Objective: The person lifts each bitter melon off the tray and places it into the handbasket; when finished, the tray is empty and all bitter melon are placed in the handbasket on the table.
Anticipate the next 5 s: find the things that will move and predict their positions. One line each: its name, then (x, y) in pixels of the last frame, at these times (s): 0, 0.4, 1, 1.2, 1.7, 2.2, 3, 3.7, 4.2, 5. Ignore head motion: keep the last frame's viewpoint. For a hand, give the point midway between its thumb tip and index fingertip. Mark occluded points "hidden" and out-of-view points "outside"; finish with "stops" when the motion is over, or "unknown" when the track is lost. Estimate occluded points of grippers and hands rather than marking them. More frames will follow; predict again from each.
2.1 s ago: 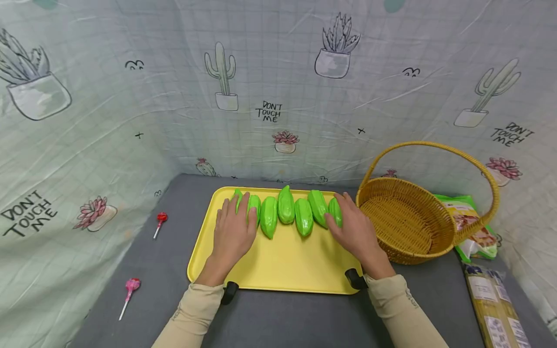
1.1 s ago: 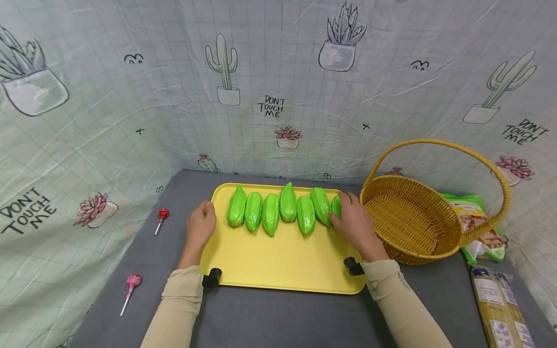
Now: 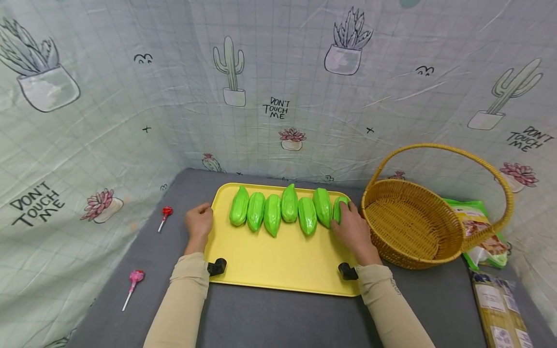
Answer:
green bitter melon: (340, 210) (340, 210) (342, 202) (349, 199) (369, 197) (391, 203) (412, 211) (420, 219) stops
right hand: (336, 211) (337, 212) (341, 204) (347, 201) (369, 198) (392, 204) (412, 210) (421, 216) (416, 218) (418, 221)

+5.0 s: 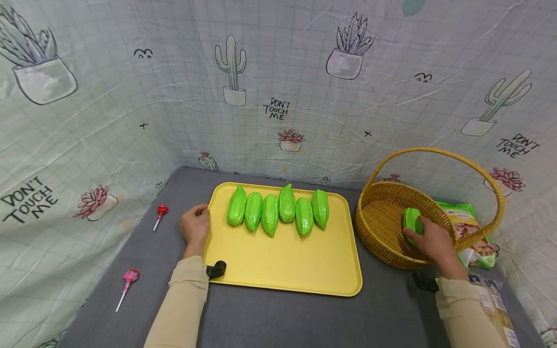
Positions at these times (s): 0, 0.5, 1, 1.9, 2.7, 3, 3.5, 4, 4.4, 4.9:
right hand: (413, 223) (408, 210) (390, 202) (339, 197) (322, 199) stops

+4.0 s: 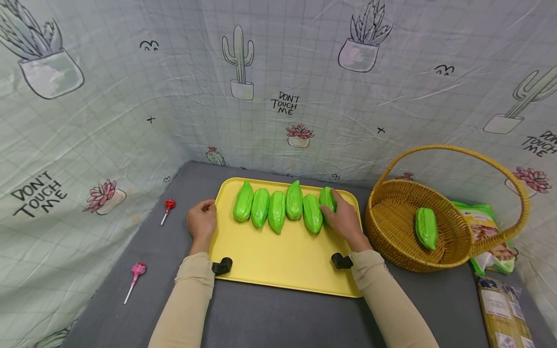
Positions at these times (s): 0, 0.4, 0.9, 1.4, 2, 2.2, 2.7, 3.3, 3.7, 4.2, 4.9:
green bitter melon: (328, 205) (329, 205) (330, 202) (332, 197) (342, 196) (345, 198) (362, 201) (377, 205) (385, 205) (396, 206) (405, 212)
right hand: (326, 197) (328, 197) (329, 195) (331, 191) (342, 189) (345, 190) (363, 194) (380, 199) (389, 199) (400, 198) (408, 203)

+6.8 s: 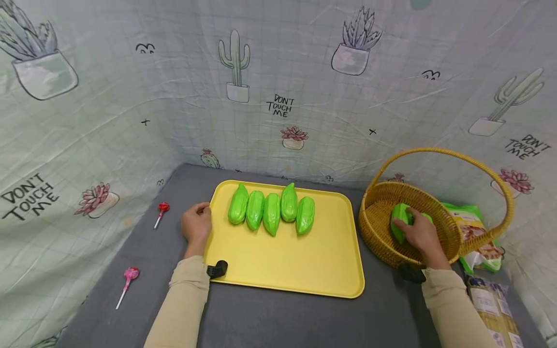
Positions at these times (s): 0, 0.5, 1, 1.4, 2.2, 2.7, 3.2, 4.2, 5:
right hand: (402, 214) (405, 203) (396, 192) (383, 190) (340, 198) (321, 205) (312, 207) (300, 212) (300, 216)

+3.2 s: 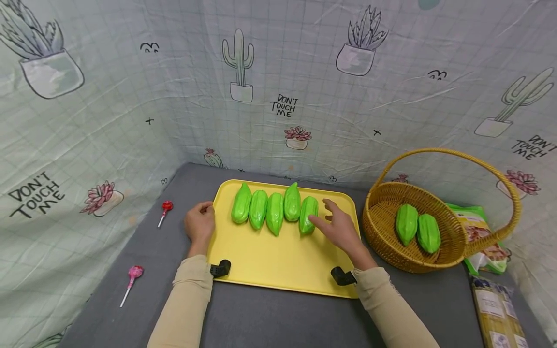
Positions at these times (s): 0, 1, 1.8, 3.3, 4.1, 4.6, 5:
green bitter melon: (308, 215) (308, 214) (310, 214) (331, 202) (356, 202) (368, 204) (380, 205)
right hand: (316, 207) (303, 212) (303, 216) (325, 206) (352, 205) (366, 206) (378, 206)

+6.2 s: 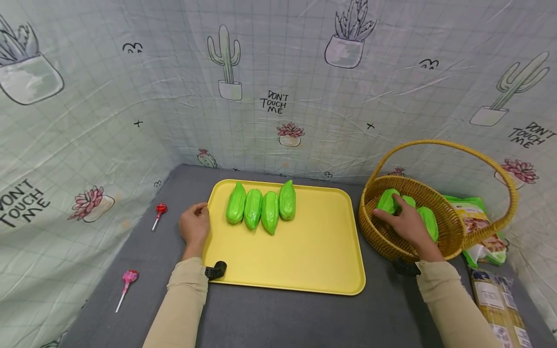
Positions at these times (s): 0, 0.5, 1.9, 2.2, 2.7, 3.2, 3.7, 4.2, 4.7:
right hand: (384, 201) (384, 203) (381, 200) (375, 195) (358, 190) (336, 188) (317, 191) (304, 195) (292, 199)

